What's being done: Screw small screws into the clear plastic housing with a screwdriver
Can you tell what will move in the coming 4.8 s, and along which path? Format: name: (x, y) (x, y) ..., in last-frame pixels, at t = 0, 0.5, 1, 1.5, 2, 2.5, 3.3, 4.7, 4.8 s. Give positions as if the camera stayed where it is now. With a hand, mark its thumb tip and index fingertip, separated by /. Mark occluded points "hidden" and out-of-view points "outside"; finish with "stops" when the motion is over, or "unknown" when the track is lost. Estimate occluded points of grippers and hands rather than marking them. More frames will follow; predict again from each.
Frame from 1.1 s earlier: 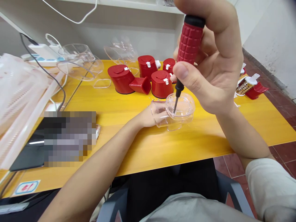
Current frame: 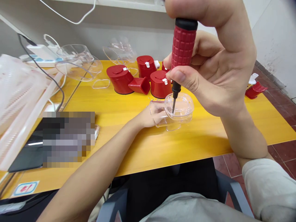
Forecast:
red and black screwdriver: (181, 60) (183, 59) (194, 49) (204, 39) (180, 55) (175, 59) (174, 61) (218, 47) (217, 50)
small metal screw: hidden hidden hidden hidden (152, 92) (153, 92) (154, 94) (188, 105) (189, 108)
left hand: (175, 114)/(177, 114) (175, 114)/(179, 112) (144, 97)/(147, 93) (148, 99)/(148, 100) (156, 89)/(150, 93) (159, 93)/(151, 94) (158, 95)/(152, 95) (165, 114)/(171, 96) (169, 116)/(173, 98)
right hand: (167, 66)/(157, 13) (170, 64)/(163, 13) unknown

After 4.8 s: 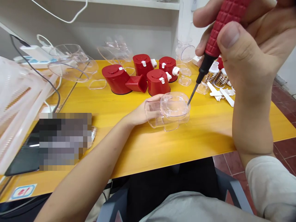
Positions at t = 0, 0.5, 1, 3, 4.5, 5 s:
red and black screwdriver: (216, 40) (213, 41) (212, 43) hidden (205, 50) (204, 50)
left hand: (168, 115)/(171, 96) (172, 115)/(178, 107) (172, 114)/(178, 107) (171, 114)/(175, 111) stops

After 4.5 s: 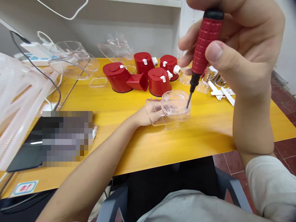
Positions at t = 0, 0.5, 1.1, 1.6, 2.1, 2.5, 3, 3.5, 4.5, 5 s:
right hand: (208, 42)/outside (207, 38)/outside (206, 45)/(187, 4) (196, 59)/(187, 14) (199, 51)/(189, 8) (198, 40)/outside (201, 45)/outside unknown

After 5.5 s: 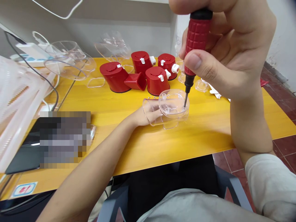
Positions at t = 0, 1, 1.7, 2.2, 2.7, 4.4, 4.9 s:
right hand: (196, 28)/outside (193, 35)/outside (182, 53)/(178, 8) (179, 60)/(171, 7) (185, 50)/(174, 3) (187, 52)/outside unknown

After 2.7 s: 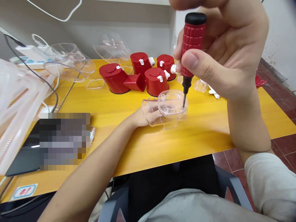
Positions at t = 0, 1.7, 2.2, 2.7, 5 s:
right hand: (181, 51)/(169, 6) (182, 54)/outside (186, 54)/(162, 0) (189, 53)/(175, 13) (194, 53)/(163, 9)

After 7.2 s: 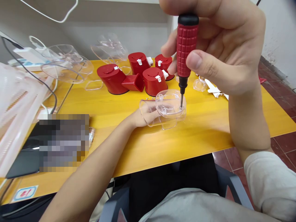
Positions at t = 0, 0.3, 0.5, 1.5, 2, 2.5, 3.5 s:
red and black screwdriver: (185, 54) (184, 54) (187, 54) (185, 52) (184, 52) (181, 47) (186, 39)
clear plastic housing: (164, 109) (164, 110) (164, 109) (164, 109) (164, 109) (163, 107) (163, 100)
small metal screw: (181, 109) (181, 109) (181, 109) (181, 107) (182, 107) (179, 105) (180, 93)
left hand: (168, 113)/(171, 109) (168, 113)/(171, 109) (168, 113)/(172, 109) (168, 113)/(172, 108) (168, 111)/(171, 108) (168, 109)/(171, 104) (166, 100)/(168, 101)

